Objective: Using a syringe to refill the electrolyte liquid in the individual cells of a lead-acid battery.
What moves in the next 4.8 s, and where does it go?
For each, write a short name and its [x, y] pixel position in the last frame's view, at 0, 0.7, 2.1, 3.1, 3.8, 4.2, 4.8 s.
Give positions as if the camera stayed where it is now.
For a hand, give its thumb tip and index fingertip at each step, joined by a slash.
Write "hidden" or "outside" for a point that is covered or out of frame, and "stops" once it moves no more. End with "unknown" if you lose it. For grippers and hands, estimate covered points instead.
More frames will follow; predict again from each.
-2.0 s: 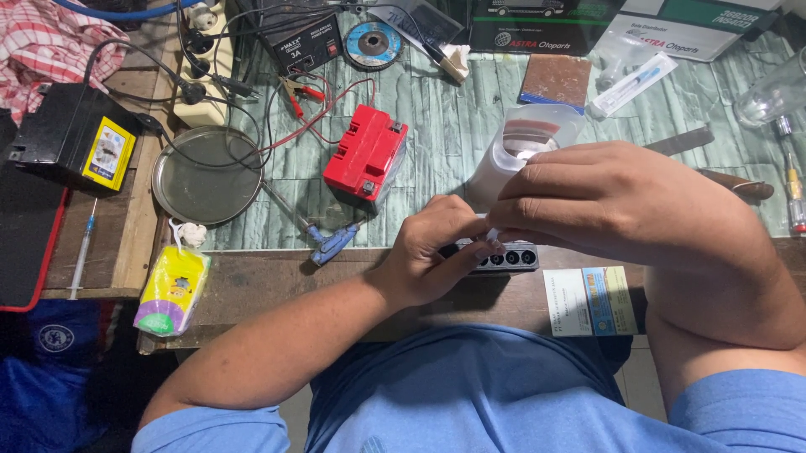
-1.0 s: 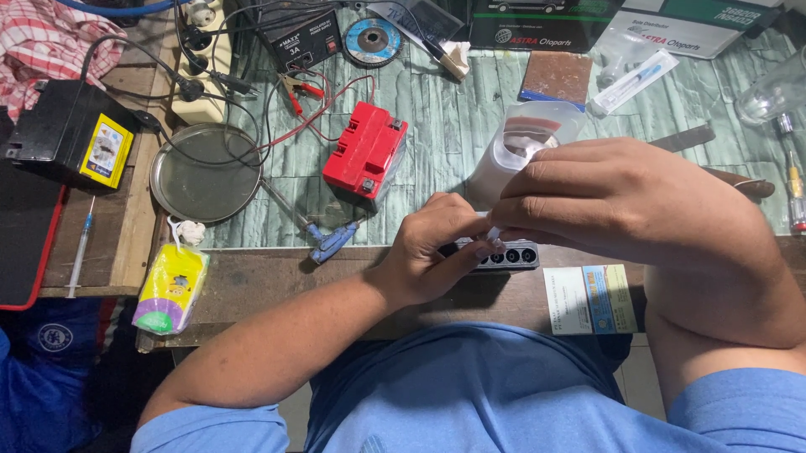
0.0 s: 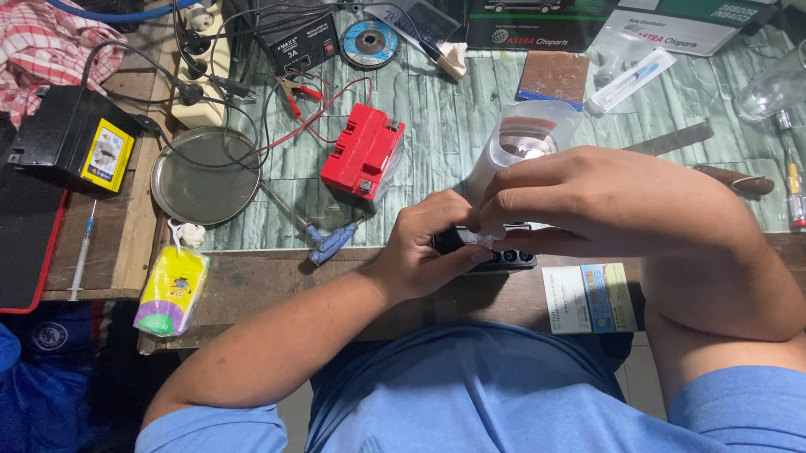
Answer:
clear syringe with blue needle hub: [485, 238] [624, 71] [626, 40] [620, 42] [608, 79] [629, 121] [485, 222]
left hand: [486, 249]/[487, 232] [414, 181]/[460, 176] [425, 186]/[463, 173] [431, 187]/[463, 175] [432, 186]/[465, 189] [433, 188]/[468, 194] [433, 178]/[468, 187]
right hand: [502, 246]/[484, 233] [662, 6]/outside outside [663, 9]/outside [641, 67]/[668, 31] [686, 104]/[684, 87] [489, 235]/[499, 213]

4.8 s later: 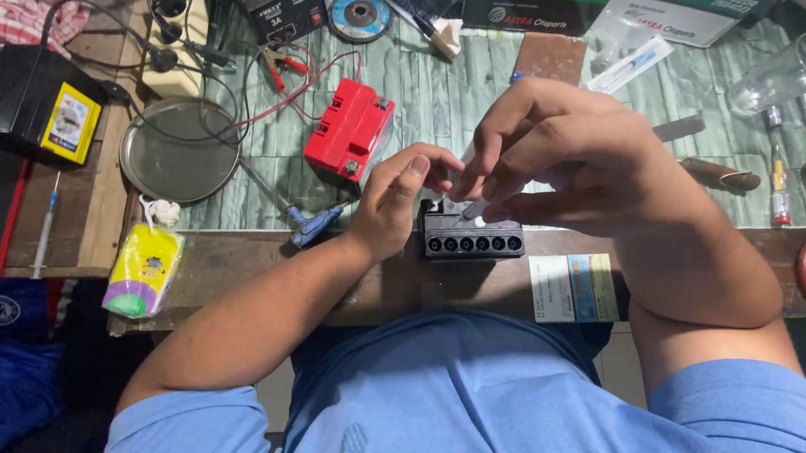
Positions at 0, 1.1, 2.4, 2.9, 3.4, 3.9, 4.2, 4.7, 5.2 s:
clear syringe with blue needle hub: [477, 206] [471, 215] [468, 224] [467, 226] [469, 227] [470, 229] [457, 220] [459, 217] [464, 220]
left hand: [423, 158]/[459, 170] [429, 162]/[460, 176] [423, 160]/[459, 165] [424, 162]/[460, 170] [425, 166]/[461, 174] [456, 225]/[475, 202] [465, 232]/[476, 222] [469, 231]/[471, 225] [473, 236]/[476, 222]
right hand: [480, 220]/[492, 198] [464, 232]/[453, 221] [469, 237]/[463, 239] [474, 237]/[463, 232] [480, 240]/[457, 231] [480, 238]/[466, 229] [470, 238]/[454, 224] [480, 229]/[454, 218] [483, 230]/[454, 215]

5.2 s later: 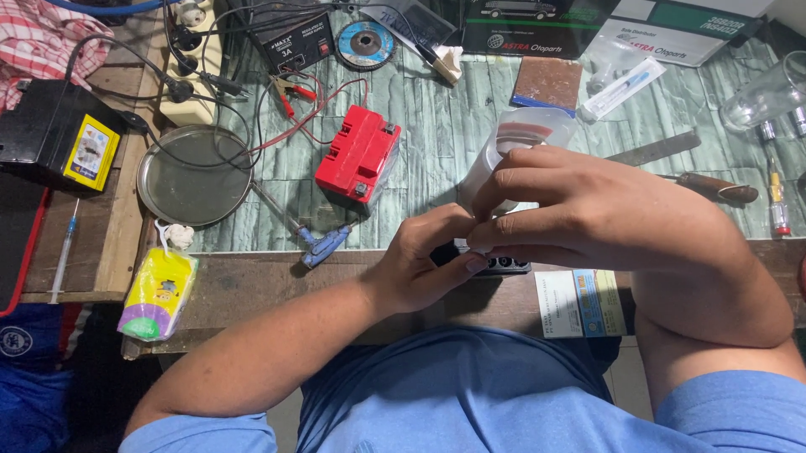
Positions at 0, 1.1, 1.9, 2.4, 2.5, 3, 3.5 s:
clear syringe with blue needle hub: [471, 242] [480, 244] [481, 242] [485, 240] [487, 240] [495, 239] [625, 63]
left hand: [480, 257]/[482, 243] [482, 254]/[489, 242] [481, 251]/[487, 241] [480, 249]/[491, 233] [480, 251]/[485, 239] [434, 229]/[464, 219] [417, 206]/[459, 204]
right hand: [491, 252]/[462, 238] [504, 245]/[452, 224] [505, 244]/[474, 225] [503, 247]/[469, 224] [501, 256]/[463, 225] [502, 252]/[479, 235] [627, 53]/outside

